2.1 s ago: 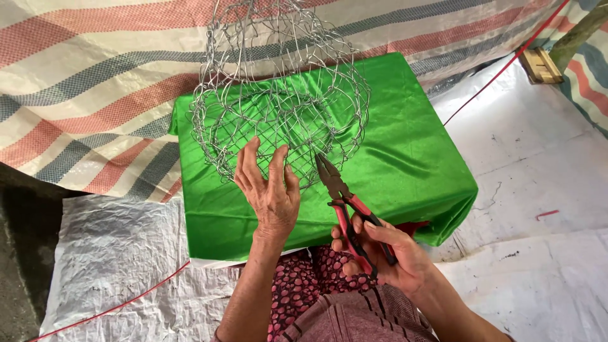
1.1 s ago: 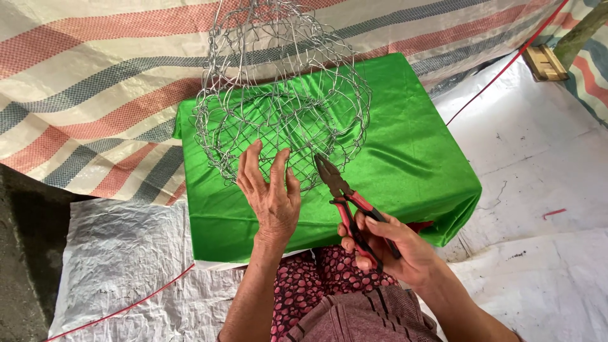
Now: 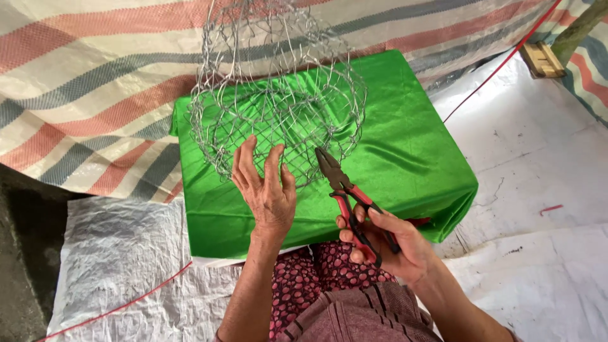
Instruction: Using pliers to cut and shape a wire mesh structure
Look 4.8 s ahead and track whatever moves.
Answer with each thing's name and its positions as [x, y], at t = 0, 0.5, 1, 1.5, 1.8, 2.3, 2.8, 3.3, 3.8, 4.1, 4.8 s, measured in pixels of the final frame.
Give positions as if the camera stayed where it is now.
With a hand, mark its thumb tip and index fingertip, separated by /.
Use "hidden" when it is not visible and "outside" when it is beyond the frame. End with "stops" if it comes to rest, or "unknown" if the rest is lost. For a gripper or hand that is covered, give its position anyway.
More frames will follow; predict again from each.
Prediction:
red and black pliers: [348, 194] [363, 210] [361, 212] [366, 199] [358, 188] [357, 188] [354, 190] [371, 179] [363, 174] [358, 171] [356, 175]
left hand: [278, 163]/[280, 147] [305, 161]/[281, 146] [304, 154]/[284, 145] [311, 184]/[300, 173] [328, 214]/[331, 208] [340, 180]/[370, 184] [338, 179]/[369, 182] [358, 172]/[385, 180] [353, 167]/[375, 182] [348, 165]/[369, 174] [344, 172]/[368, 184]
right hand: [369, 214]/[361, 220] [377, 235]/[366, 234] [372, 239]/[358, 238] [381, 224]/[372, 227] [373, 213]/[355, 211] [369, 210]/[363, 219] [368, 214]/[360, 219] [383, 202]/[371, 208] [365, 196]/[352, 191] [360, 197]/[342, 190] [355, 195]/[341, 195]

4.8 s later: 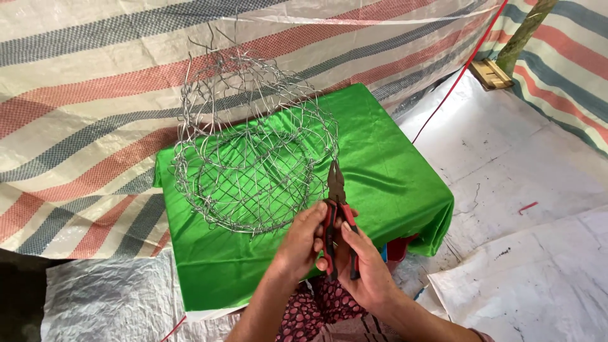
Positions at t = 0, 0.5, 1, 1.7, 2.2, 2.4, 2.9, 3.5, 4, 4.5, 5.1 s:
red and black pliers: [338, 205] [338, 207] [336, 202] [335, 199] [338, 198] [342, 203] [387, 203] [378, 147] [359, 125] [353, 126] [360, 99]
wire mesh basket: [255, 143] [255, 143] [257, 141] [255, 140] [256, 140] [257, 140] [259, 142] [259, 142] [257, 138] [258, 138] [248, 131]
left hand: [327, 204]/[350, 211] [297, 228]/[300, 205] [292, 186]/[283, 168] [295, 182]/[294, 176] [297, 181]/[294, 177] [294, 179]/[296, 176] [183, 209]/[171, 197] [167, 172]/[163, 166] [159, 164]/[168, 158] [158, 171]/[167, 168] [127, 195]/[135, 187]
right hand: [340, 224]/[326, 226] [347, 228]/[324, 221] [343, 220]/[322, 213] [331, 216]/[326, 213] [330, 222]/[331, 202] [343, 231]/[335, 218] [387, 224]/[376, 210] [370, 168]/[371, 165] [350, 143]/[351, 140] [343, 145]/[346, 143] [352, 123]/[355, 119]

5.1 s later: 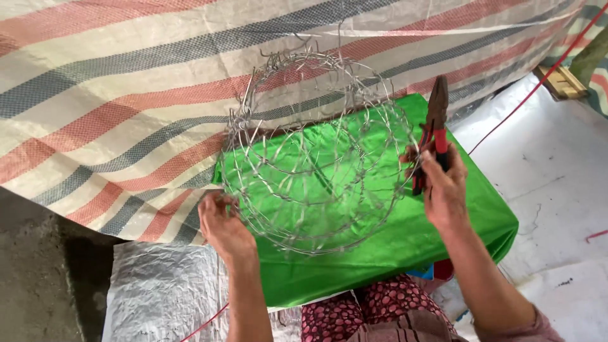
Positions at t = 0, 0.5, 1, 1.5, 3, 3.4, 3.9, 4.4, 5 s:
red and black pliers: [434, 129] [417, 93] [390, 85] [439, 134] [390, 200] [387, 196] [384, 193] [380, 196] [382, 200]
left hand: [206, 202]/[212, 196] [236, 244]/[246, 235] [262, 239]/[268, 228] [273, 255]/[258, 237] [328, 233]/[320, 219] [339, 226]/[329, 206] [336, 212]/[340, 211] [335, 212]/[340, 212] [334, 217]/[334, 209]
right hand: [424, 152]/[426, 147] [409, 113]/[412, 109] [386, 102]/[389, 97] [445, 161]/[436, 150] [414, 225]/[410, 214] [411, 219]/[410, 208] [407, 215]/[405, 199] [424, 211]/[383, 182] [409, 217]/[384, 186]

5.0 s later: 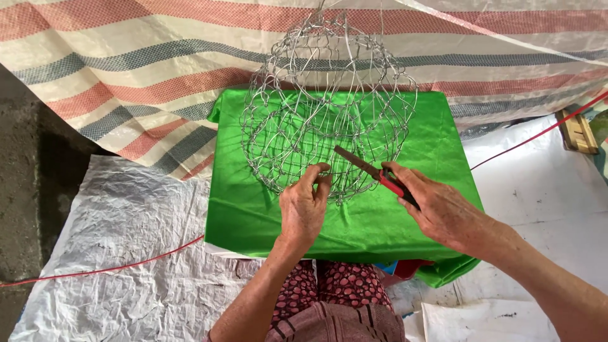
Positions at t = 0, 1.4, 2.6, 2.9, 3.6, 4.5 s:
red and black pliers: [380, 176] [381, 180] [375, 189] [375, 190] [355, 163] [359, 163]
left hand: [326, 179]/[329, 171] [311, 183]/[317, 175] [308, 182]/[313, 173] [300, 184]/[304, 180] [303, 168]/[303, 170] [305, 159]/[308, 170]
right hand: [401, 199]/[387, 162] [410, 211]/[386, 167] [403, 220]/[381, 175] [401, 224]/[386, 183] [384, 190]/[374, 160] [398, 193]/[383, 161]

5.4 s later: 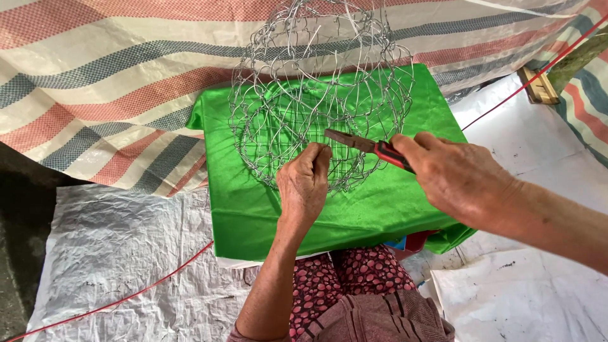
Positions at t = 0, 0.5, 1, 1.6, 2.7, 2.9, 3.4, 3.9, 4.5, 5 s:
red and black pliers: [376, 148] [390, 188] [336, 225] [329, 225] [339, 203] [343, 203] [348, 204] [346, 205] [348, 206] [334, 221]
left hand: [326, 151]/[328, 163] [327, 196]/[336, 194] [326, 249]/[318, 236] [330, 247]/[333, 234] [351, 227]/[358, 215] [358, 226]/[365, 215] [361, 208]/[374, 201] [353, 207]/[369, 209] [342, 209]/[368, 212] [352, 247]/[352, 222]
right hand: [427, 167]/[399, 146] [406, 217]/[388, 210] [358, 250]/[353, 233] [355, 250]/[341, 236] [366, 230]/[352, 224] [368, 228]/[354, 223] [375, 222]/[358, 218] [402, 208]/[387, 214] [428, 149]/[424, 138] [423, 148]/[418, 138]

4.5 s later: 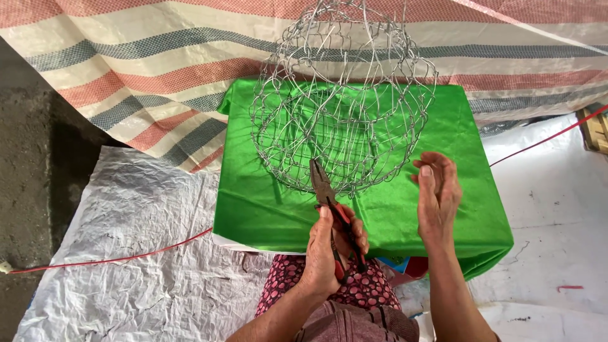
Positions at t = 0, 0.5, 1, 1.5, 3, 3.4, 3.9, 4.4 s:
red and black pliers: [332, 206] [317, 219] [298, 197] [327, 196] [316, 189] [303, 186] stops
left hand: [325, 208]/[351, 217] [327, 248]/[336, 224] [305, 214]/[326, 207] [333, 211]/[353, 209] [302, 188]/[334, 204] [296, 193]/[317, 207] [299, 193]/[315, 207] [300, 196]/[321, 208]
right hand: [425, 167]/[425, 156] [422, 166]/[421, 155] [351, 237]/[342, 245] [338, 251]/[332, 256] [311, 256]/[303, 261] [379, 196]/[373, 193] [376, 149]/[381, 133] [375, 150]/[380, 138]

